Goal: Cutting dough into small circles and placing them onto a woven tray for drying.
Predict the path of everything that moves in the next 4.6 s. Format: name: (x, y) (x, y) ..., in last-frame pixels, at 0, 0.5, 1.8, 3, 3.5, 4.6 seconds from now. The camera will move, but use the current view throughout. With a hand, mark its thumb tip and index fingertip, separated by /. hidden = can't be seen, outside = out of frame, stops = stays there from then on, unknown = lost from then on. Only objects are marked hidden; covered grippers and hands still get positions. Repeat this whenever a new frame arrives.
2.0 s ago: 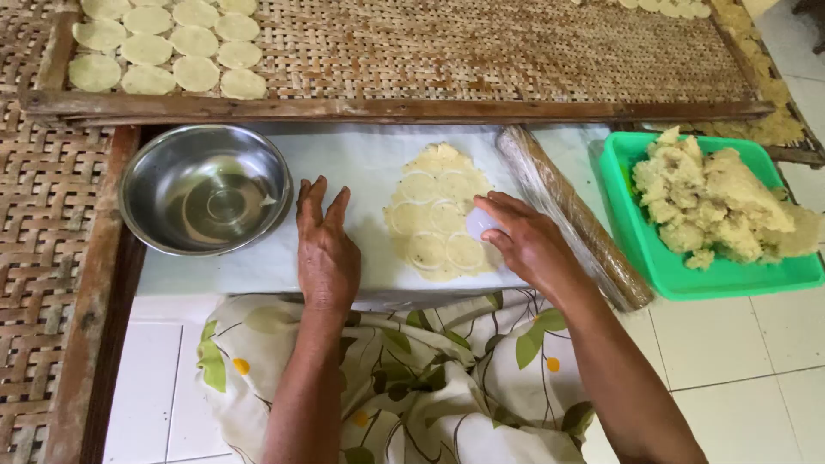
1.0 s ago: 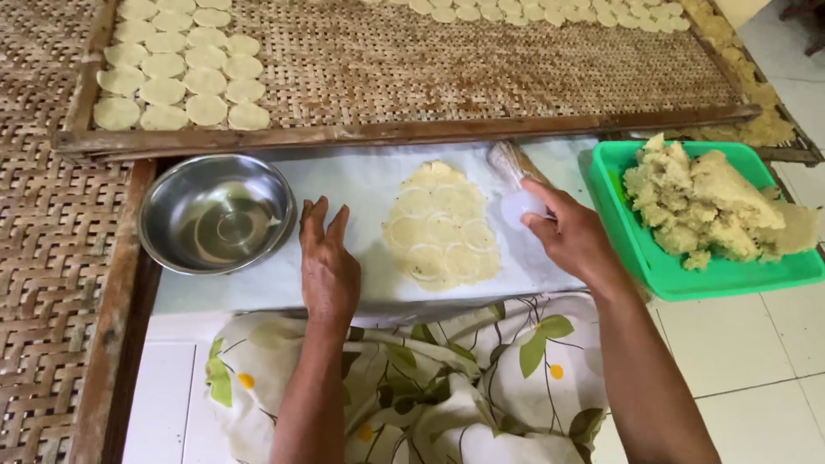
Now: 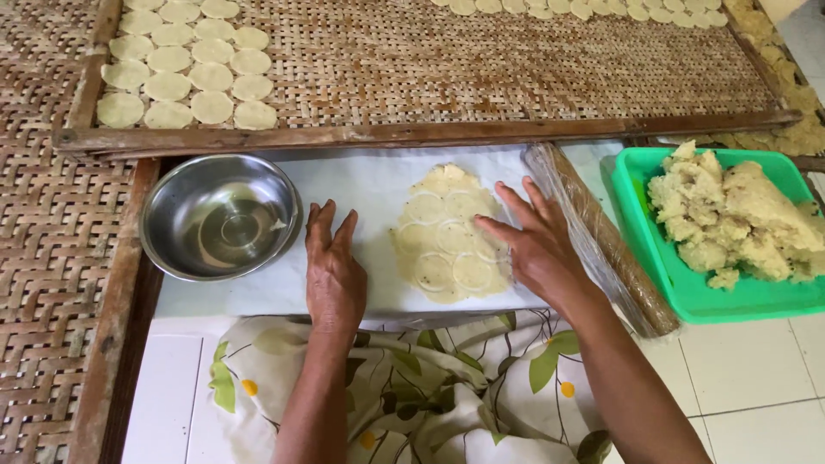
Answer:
strip of dough trimming: (490, 209) (490, 209) (485, 162) (468, 189) (468, 189) hidden
left hand: (338, 255)/(352, 216) (335, 260)/(349, 218) (335, 261)/(349, 220) (376, 260)/(404, 221) (402, 234)/(417, 210) (404, 266)/(391, 234)
right hand: (517, 243)/(475, 218) (510, 249)/(459, 226) (500, 141)/(502, 132) (591, 238)/(575, 210) (603, 245)/(590, 215) (593, 241)/(587, 217)

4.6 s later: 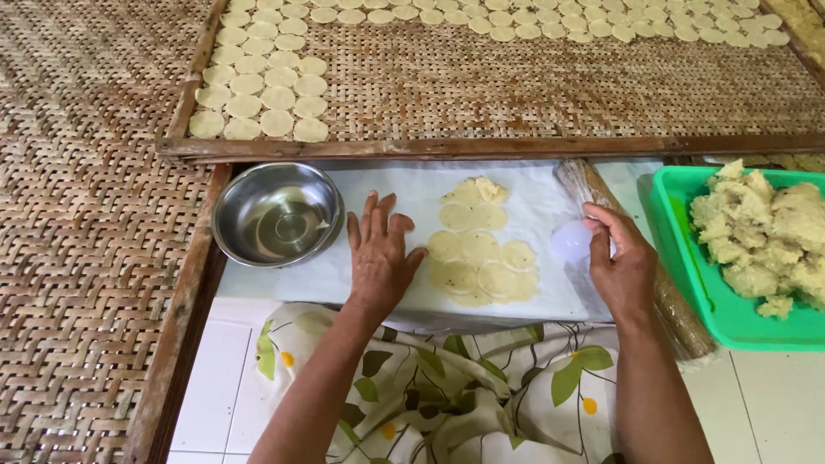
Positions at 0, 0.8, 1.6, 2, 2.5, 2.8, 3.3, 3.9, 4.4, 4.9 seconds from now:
strip of dough trimming: (480, 299) (480, 299) (480, 299) (460, 287) (461, 286) (458, 294) (458, 296) (501, 297) (541, 270) (529, 266)
left hand: (420, 254)/(409, 226) (427, 298)/(428, 285) (458, 302)/(456, 288) (454, 300)/(448, 291) (457, 303)/(455, 286) (440, 285)/(444, 258) (417, 264)/(422, 245) (408, 256)/(414, 244) stops
right hand: (598, 230)/(590, 207) (599, 232)/(589, 209) (591, 231)/(584, 209) (465, 319)/(466, 294) (468, 301)/(464, 286) (472, 297)/(465, 280) (471, 300)/(456, 287) (503, 308)/(505, 290) (566, 284)/(565, 264) (539, 272)/(545, 260)

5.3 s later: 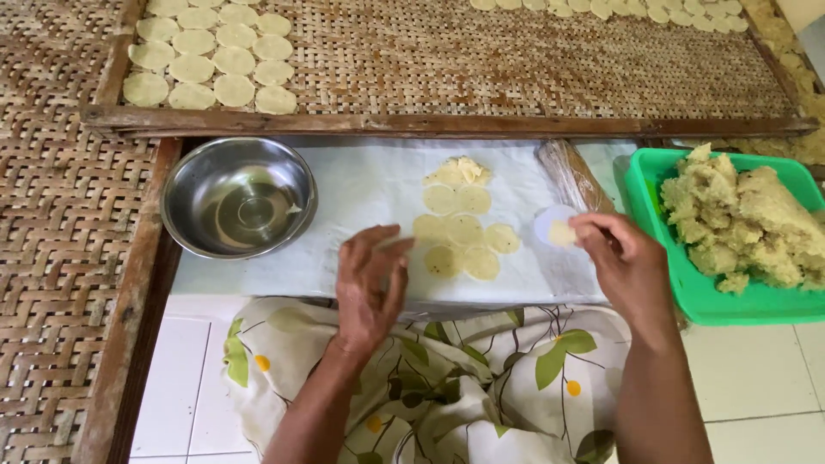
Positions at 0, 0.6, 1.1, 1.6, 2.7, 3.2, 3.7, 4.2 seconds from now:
strip of dough trimming: (562, 233) (485, 173) (482, 170) hidden hidden hidden hidden hidden
left hand: (401, 259)/(410, 245) (351, 252)/(362, 229) (351, 254)/(363, 233) (354, 260)/(367, 233) (357, 259)/(371, 233) stops
right hand: (585, 227)/(577, 221) (493, 171)/(502, 159) (508, 168)/(503, 159) (482, 229)/(442, 220) (485, 181)/(488, 176) (504, 175)/(483, 168) (491, 174)/(497, 170) (502, 191)/(472, 184)

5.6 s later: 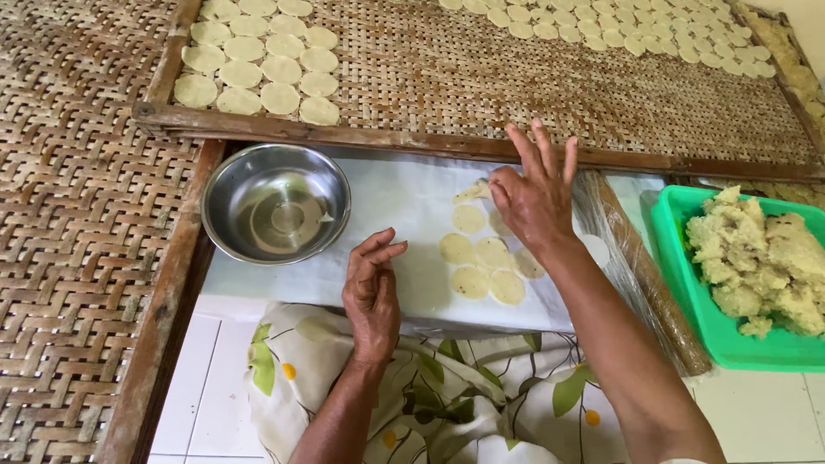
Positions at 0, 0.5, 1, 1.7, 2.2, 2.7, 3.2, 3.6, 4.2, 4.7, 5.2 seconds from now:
right hand: (492, 186)/(498, 185) (510, 189)/(487, 189) (508, 274)/(476, 253) (485, 290)/(482, 255) (491, 293)/(492, 263) (490, 299)/(487, 264) (550, 262)/(548, 252) (537, 275)/(515, 263) (565, 253)/(549, 243) (519, 196)/(518, 190) (528, 195)/(509, 187)

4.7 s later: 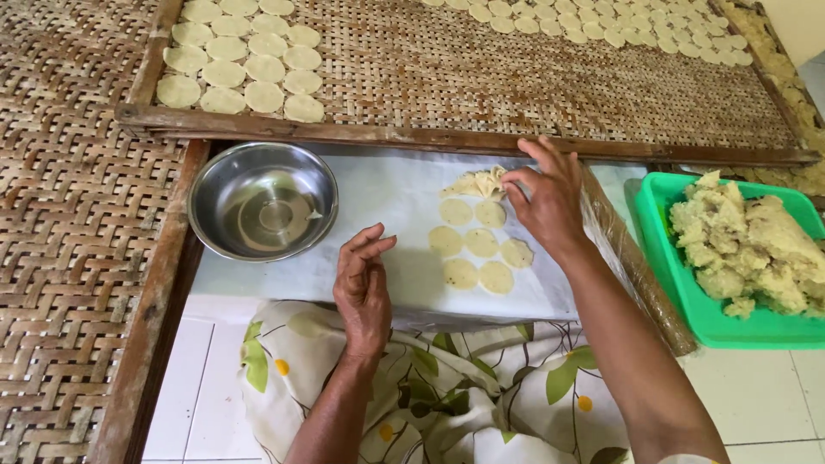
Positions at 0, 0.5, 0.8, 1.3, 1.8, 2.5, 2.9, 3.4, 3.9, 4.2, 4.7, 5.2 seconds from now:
thin dough circle: (517, 254) (517, 254) (517, 254) (517, 254) (515, 249) (515, 252) (519, 250) (516, 247) (495, 246) (496, 236) (430, 129) (310, 34)
left hand: (372, 266)/(390, 242) (375, 265)/(392, 239) (374, 263)/(391, 240) (374, 264)/(392, 241) (375, 263)/(394, 241) (376, 262)/(395, 241) (376, 265)/(395, 240) (423, 241)/(430, 211) (433, 224)/(470, 216) (442, 215)/(479, 211) (431, 229)/(444, 222) (436, 246)/(447, 229)
right hand: (507, 190)/(506, 183) (516, 189)/(497, 181) (518, 183)/(512, 166) (540, 195)/(535, 180) (503, 259)/(508, 243) (526, 250)/(517, 227) (516, 247)/(517, 225) (539, 237)/(522, 217) (523, 239)/(509, 223) (516, 230)/(505, 205) (450, 121)/(440, 110) (331, 31)/(324, 18)

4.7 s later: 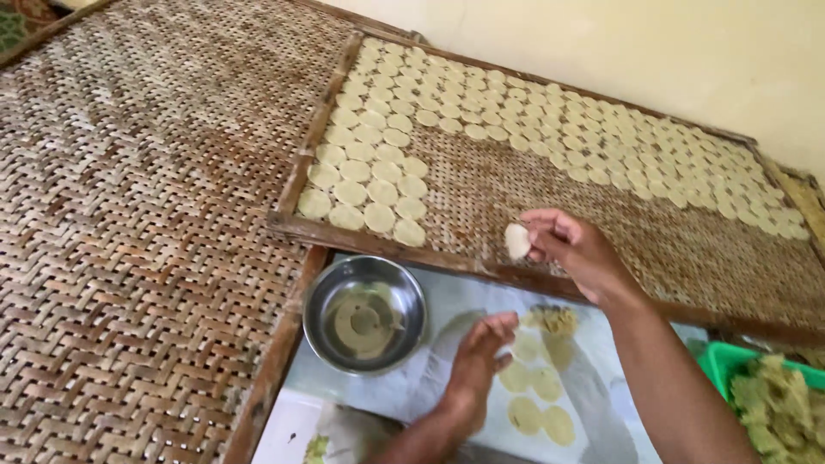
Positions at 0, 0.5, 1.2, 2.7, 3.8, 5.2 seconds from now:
thin dough circle: (517, 241) (414, 137) (424, 142) stops
thin dough circle: (558, 425) (558, 425) (558, 425) (558, 425) (558, 425) (564, 395)
left hand: (501, 329)/(511, 323) (497, 341)/(508, 326) (498, 338)/(510, 323) (499, 340)/(511, 323) (478, 307)/(486, 295) (503, 316)/(504, 306)
right hand: (533, 234)/(523, 220) (430, 135)/(425, 123) (440, 141)/(435, 130) (442, 144)/(434, 131) (498, 188)/(495, 172) (579, 402)/(570, 371)

